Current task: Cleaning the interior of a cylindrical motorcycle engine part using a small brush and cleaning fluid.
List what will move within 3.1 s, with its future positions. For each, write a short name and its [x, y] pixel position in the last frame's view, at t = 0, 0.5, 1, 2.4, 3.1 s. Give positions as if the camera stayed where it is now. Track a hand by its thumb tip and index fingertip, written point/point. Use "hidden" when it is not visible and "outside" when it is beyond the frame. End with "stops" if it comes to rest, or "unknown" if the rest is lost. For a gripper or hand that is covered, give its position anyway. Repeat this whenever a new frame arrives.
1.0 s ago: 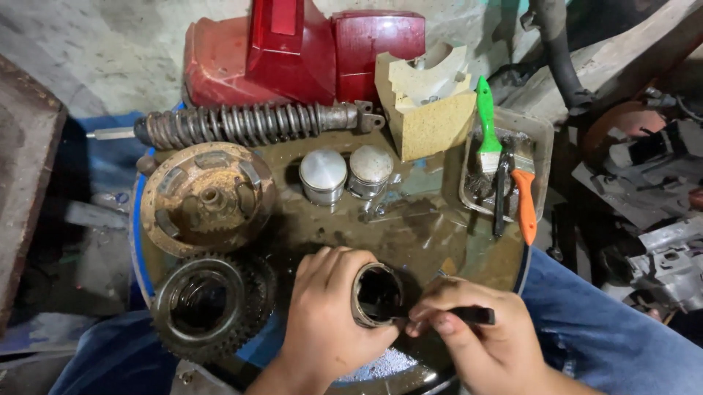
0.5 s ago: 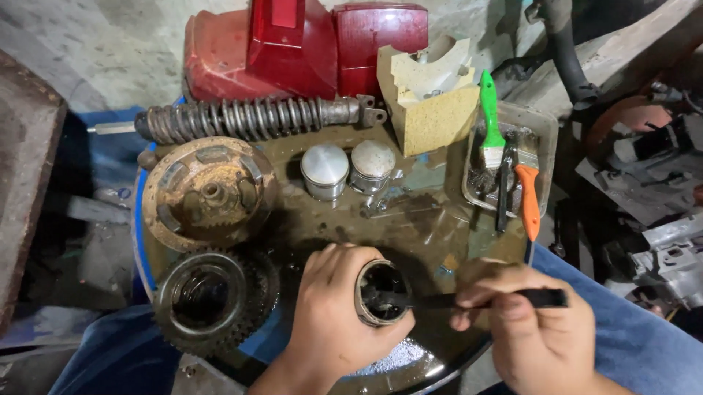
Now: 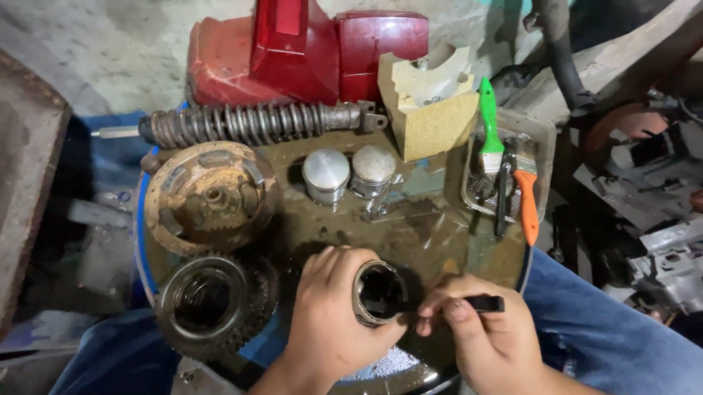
small black brush: [445, 307] [467, 300] [441, 311] [445, 301] [471, 264]
left hand: [412, 307]/[376, 269] [403, 301]/[378, 269] [397, 310]/[374, 271] [396, 295]/[373, 272] [398, 291]/[374, 267]
right hand: [453, 301]/[422, 314] [515, 299]/[477, 295] [449, 305]/[419, 317] [484, 299]/[444, 302] [545, 220]/[491, 250]

